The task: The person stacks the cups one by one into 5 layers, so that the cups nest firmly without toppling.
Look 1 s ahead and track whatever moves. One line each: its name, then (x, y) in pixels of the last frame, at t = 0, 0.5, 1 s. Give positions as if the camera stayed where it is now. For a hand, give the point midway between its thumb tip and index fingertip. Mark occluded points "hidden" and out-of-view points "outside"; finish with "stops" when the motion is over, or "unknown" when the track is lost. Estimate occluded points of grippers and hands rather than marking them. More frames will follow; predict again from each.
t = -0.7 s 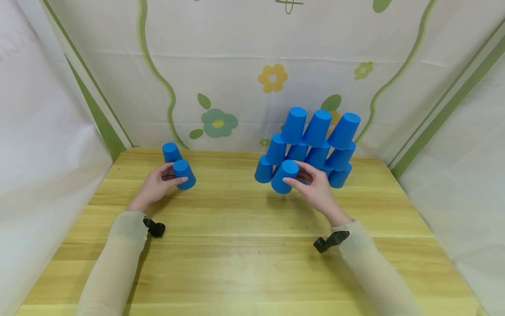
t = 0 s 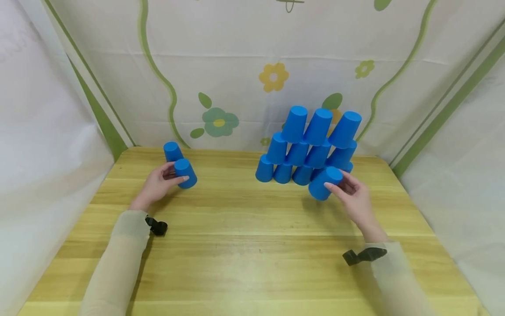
blue plastic cup: (325, 183) (369, 146) hidden
right hand: (333, 175) (379, 140) unknown

